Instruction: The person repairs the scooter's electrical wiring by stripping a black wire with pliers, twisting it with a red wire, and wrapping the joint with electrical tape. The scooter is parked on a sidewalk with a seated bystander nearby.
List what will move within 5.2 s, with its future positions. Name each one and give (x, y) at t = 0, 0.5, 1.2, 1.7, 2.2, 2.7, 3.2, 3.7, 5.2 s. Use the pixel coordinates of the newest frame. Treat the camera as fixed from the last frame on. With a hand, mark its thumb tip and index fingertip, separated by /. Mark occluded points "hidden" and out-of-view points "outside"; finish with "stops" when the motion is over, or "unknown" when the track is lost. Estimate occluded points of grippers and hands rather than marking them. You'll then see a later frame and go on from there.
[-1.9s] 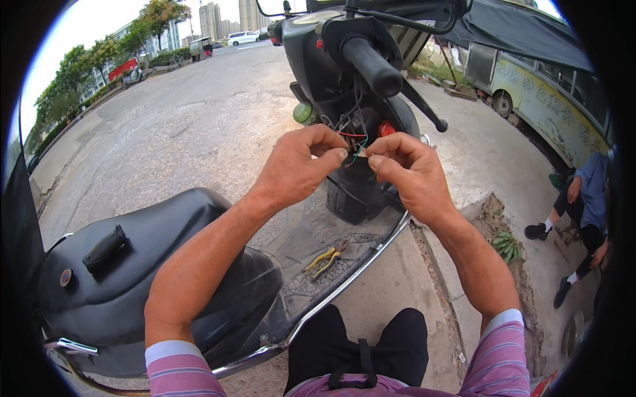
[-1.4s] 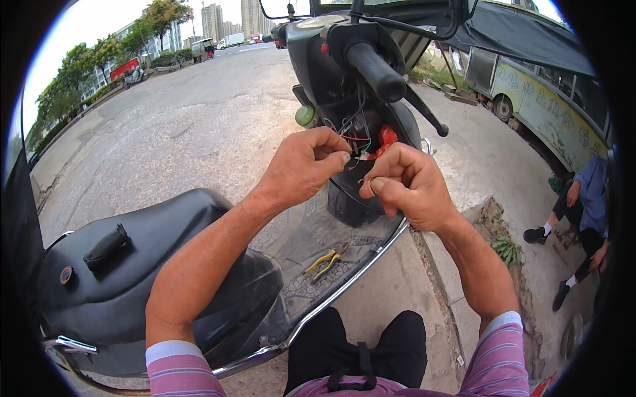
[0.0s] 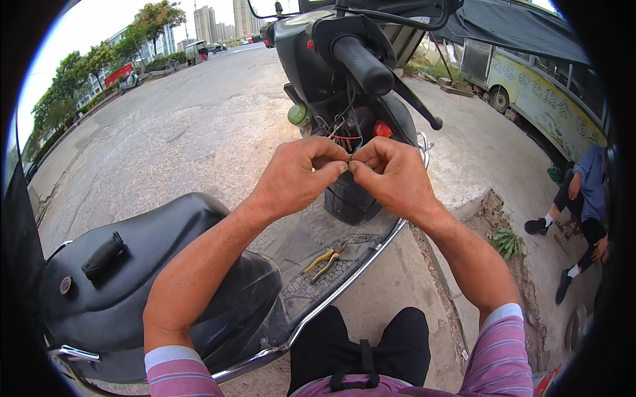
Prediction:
left hand: (341, 167)/(341, 159) (340, 167)/(341, 161) (341, 168)/(342, 163) (342, 165)/(342, 161) (341, 164)/(344, 166) (343, 171)/(344, 169) (341, 172)/(340, 171) (339, 173)/(339, 170) (330, 158)/(328, 152)
right hand: (356, 167)/(360, 165) (353, 167)/(360, 164) (355, 168)/(361, 166) (360, 168)/(361, 160) (358, 170)/(358, 161) (358, 171)/(359, 163) (358, 176)/(361, 166) (358, 177)/(360, 168) (346, 158)/(346, 154)

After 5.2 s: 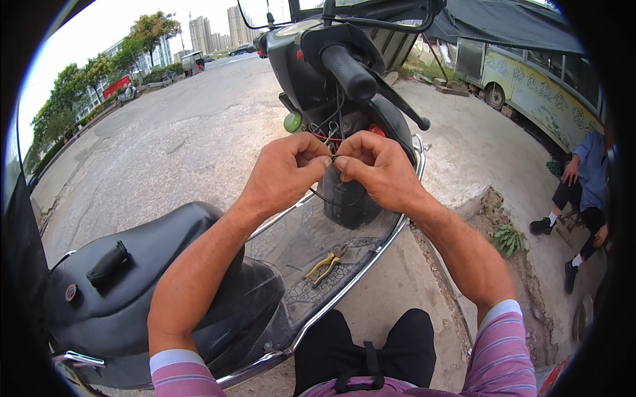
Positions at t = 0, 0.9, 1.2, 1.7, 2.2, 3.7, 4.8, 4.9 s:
left hand: (324, 163)/(322, 158) (332, 169)/(331, 154) (331, 165)/(332, 156) (323, 153)/(322, 139) (330, 170)/(341, 157) (332, 171)/(335, 160) stops
right hand: (338, 162)/(339, 159) (348, 162)/(349, 163) (344, 169)/(345, 168) (348, 168)/(349, 168) (346, 167)/(349, 170) (347, 171)/(349, 172) stops

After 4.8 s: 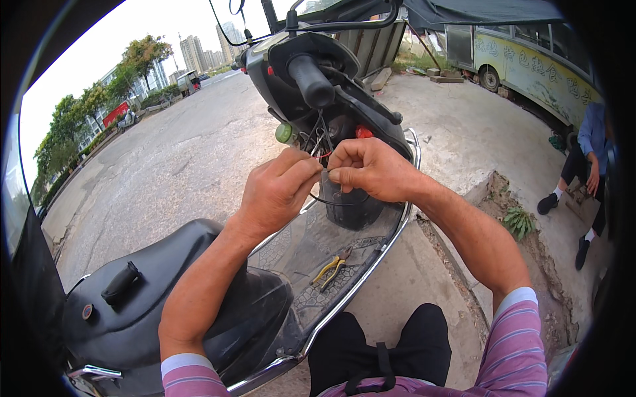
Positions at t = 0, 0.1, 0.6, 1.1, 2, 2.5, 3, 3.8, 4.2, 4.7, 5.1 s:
bunch of thin electrical wires: (325, 166) (324, 167) (321, 167) (324, 169) (332, 166) (337, 165) (340, 171) (342, 174) (342, 172) (345, 172) (350, 170)
left hand: (316, 178)/(318, 164) (315, 178)/(315, 168) (308, 165)/(309, 181) (318, 177)/(315, 172) (324, 176)/(322, 169) (333, 165)/(329, 174) (336, 165)/(333, 188) (337, 180)/(332, 178) (338, 175)/(333, 194) (340, 175)/(335, 189) (336, 177)/(334, 169)
right hand: (333, 175)/(337, 177) (333, 176)/(336, 178) (335, 176)/(337, 178) (331, 177)/(335, 178) (335, 175)/(338, 175) (342, 176)/(344, 162) (345, 183)/(346, 182) (347, 189)/(345, 187) (348, 186)/(346, 185) (353, 185)/(350, 182) (358, 181)/(355, 177)

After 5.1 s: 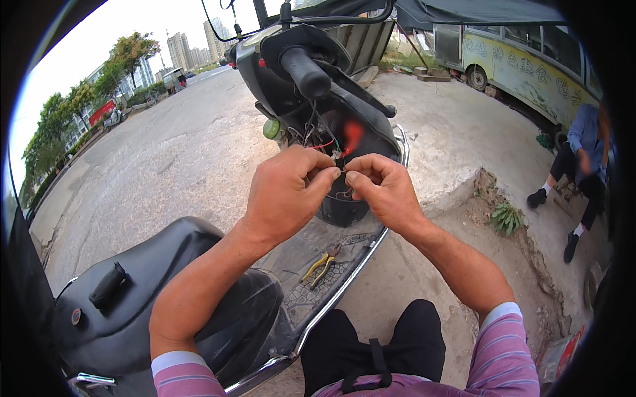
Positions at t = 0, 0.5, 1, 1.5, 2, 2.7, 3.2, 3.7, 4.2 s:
left hand: (327, 171)/(325, 164) (330, 174)/(328, 174) (332, 175)/(331, 176) (331, 172)/(329, 175) (332, 170)/(329, 171) (323, 160)/(327, 167) (327, 172)/(327, 164) (326, 180)/(326, 173) (327, 180)/(329, 173)
right hand: (349, 176)/(346, 171) (343, 180)/(339, 171) (337, 182)/(343, 175) (336, 183)/(336, 168) (335, 185)/(334, 168) (338, 182)/(336, 172) (333, 178)/(332, 177) (346, 172)/(339, 174) (342, 165)/(338, 171)

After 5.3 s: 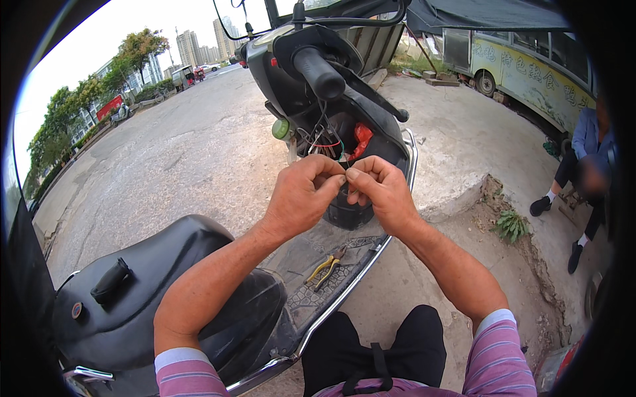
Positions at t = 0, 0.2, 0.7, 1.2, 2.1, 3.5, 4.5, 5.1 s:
left hand: (338, 179)/(336, 175) (339, 182)/(337, 178) (342, 189)/(341, 183) (343, 180)/(340, 171) (352, 203)/(348, 197) (338, 174)/(337, 171) (344, 172)/(343, 176) (342, 170)/(342, 179)

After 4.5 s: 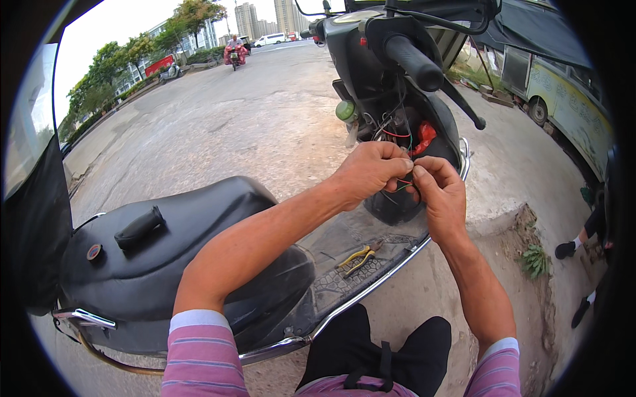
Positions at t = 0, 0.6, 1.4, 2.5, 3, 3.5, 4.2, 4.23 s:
left hand: (411, 164)/(408, 169) (409, 163)/(407, 171) (412, 163)/(411, 169) (413, 165)/(413, 168) (414, 166)/(409, 168) (400, 147)/(403, 169) (405, 166)/(403, 167) (405, 166)/(404, 167)
right hand: (416, 169)/(415, 163) (416, 168)/(413, 167) (419, 166)/(416, 167) (412, 175)/(419, 174) (407, 175)/(412, 169) (403, 182)/(412, 172) stops

